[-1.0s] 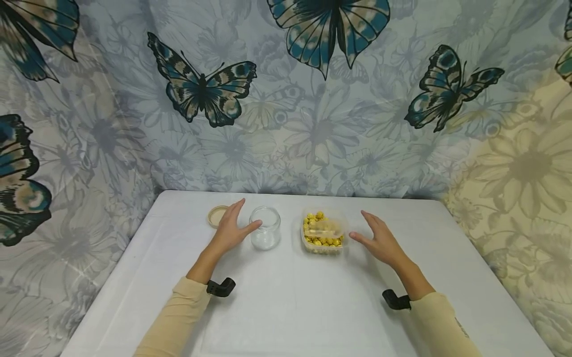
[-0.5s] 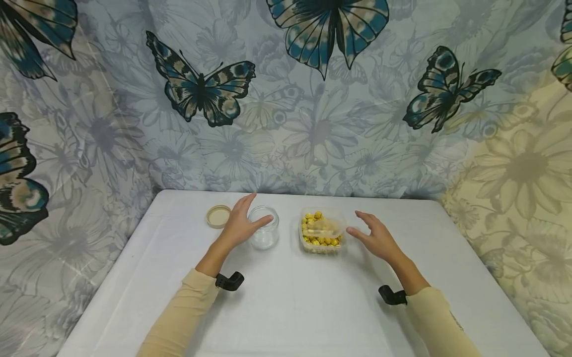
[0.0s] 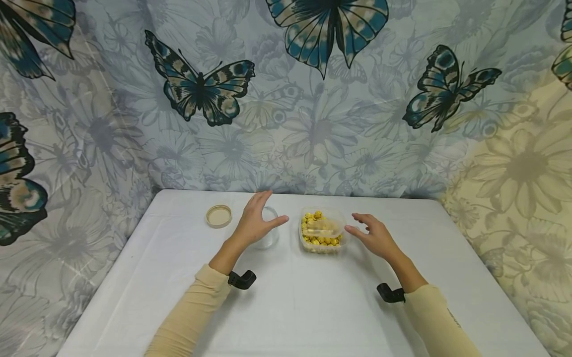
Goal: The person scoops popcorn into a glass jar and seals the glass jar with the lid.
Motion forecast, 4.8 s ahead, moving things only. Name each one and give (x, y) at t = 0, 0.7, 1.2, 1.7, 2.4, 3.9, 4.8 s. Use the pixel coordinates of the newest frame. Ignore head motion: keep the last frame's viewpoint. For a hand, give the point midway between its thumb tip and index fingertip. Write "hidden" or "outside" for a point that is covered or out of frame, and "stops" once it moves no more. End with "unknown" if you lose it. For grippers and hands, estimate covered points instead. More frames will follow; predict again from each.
translucent plastic scoop: (324, 227) (324, 227) (324, 227) (324, 227) (328, 226) (345, 218) (339, 225)
left hand: (286, 204) (308, 210) (317, 220) (316, 226) (317, 229) unknown
right hand: (357, 221) (359, 222) (361, 225) (361, 227) (361, 228) (371, 199) (368, 210)

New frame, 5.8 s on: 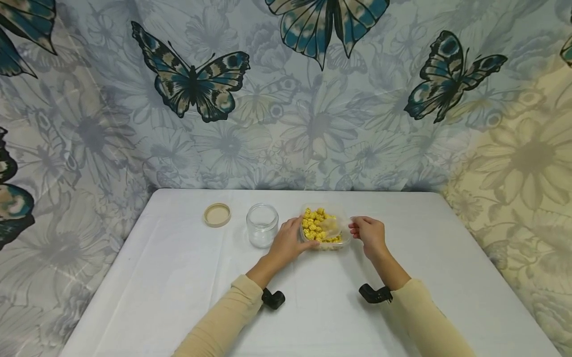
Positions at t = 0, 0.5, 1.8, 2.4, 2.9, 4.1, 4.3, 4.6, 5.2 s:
translucent plastic scoop: (333, 226) (331, 225) (331, 224) (330, 222) (332, 222) (334, 220) (334, 219) (334, 214) (328, 206)
left hand: (319, 228) (319, 228) (319, 229) (319, 229) (319, 229) (320, 229) (320, 229) (321, 224) (316, 212)
right hand: (362, 218) (362, 218) (368, 218) (370, 216) (373, 215) (374, 214) (375, 212) (374, 208) (369, 199)

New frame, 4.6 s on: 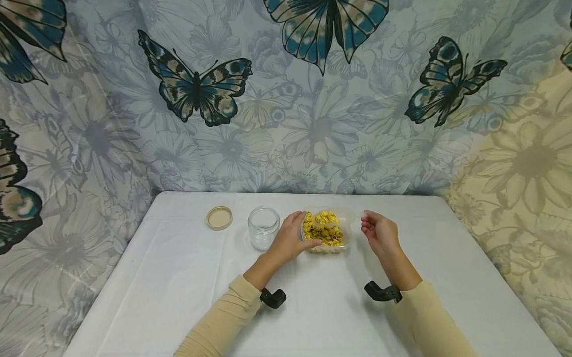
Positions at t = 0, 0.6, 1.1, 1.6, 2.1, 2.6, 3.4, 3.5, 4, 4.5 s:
translucent plastic scoop: (335, 217) (329, 209) (318, 201) (306, 200) (296, 205) (293, 208) (291, 206) (290, 205) stops
left hand: (322, 227) (317, 215) (302, 208) (285, 210) (271, 215) (267, 224) stops
right hand: (374, 212) (370, 203) (360, 195) (348, 192) (336, 195) (332, 197) (329, 192) (327, 189) (320, 183) (323, 184)

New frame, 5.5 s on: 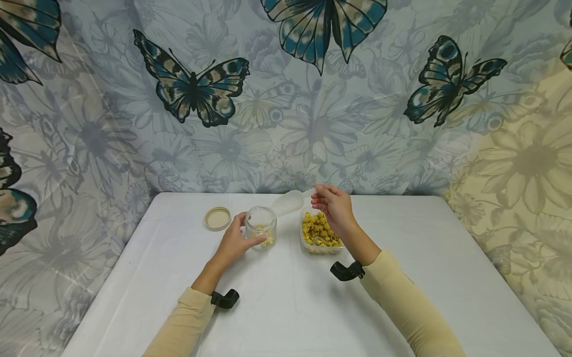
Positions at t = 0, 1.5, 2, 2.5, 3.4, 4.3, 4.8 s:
translucent plastic scoop: (289, 202) (309, 194) (322, 195) (329, 198) (337, 204) (346, 209) (349, 210)
left hand: (264, 225) (270, 208) (280, 206) (289, 209) (303, 214) (315, 226) (314, 231)
right hand: (324, 186) (349, 180) (362, 180) (369, 183) (378, 189) (385, 196) (387, 197)

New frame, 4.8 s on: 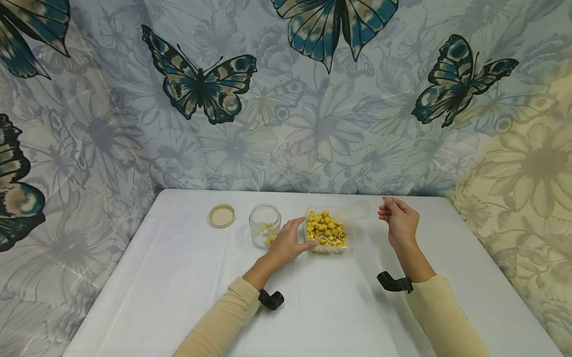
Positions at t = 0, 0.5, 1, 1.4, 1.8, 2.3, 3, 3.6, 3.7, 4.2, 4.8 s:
translucent plastic scoop: (354, 210) (355, 210) (345, 216) (345, 214) (339, 219) (338, 224) (337, 227) stops
right hand: (393, 197) (386, 194) (374, 197) (373, 195) (365, 202) (367, 211) (368, 216) (366, 220) stops

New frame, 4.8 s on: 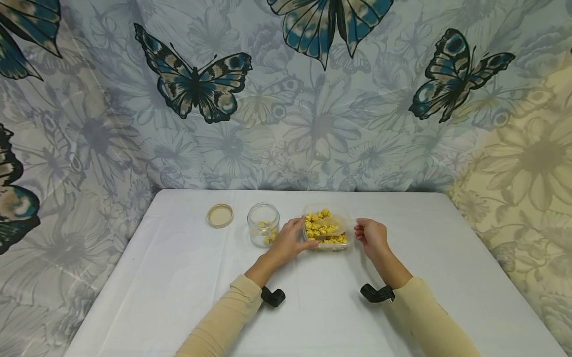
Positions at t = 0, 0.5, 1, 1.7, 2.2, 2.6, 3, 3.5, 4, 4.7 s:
translucent plastic scoop: (332, 226) (332, 225) (331, 226) (332, 223) (333, 222) (333, 221) (333, 221) (333, 221) (333, 220) (335, 215)
right hand: (366, 219) (369, 220) (366, 219) (371, 217) (373, 216) (373, 215) (373, 214) (375, 213) (374, 212) (375, 208)

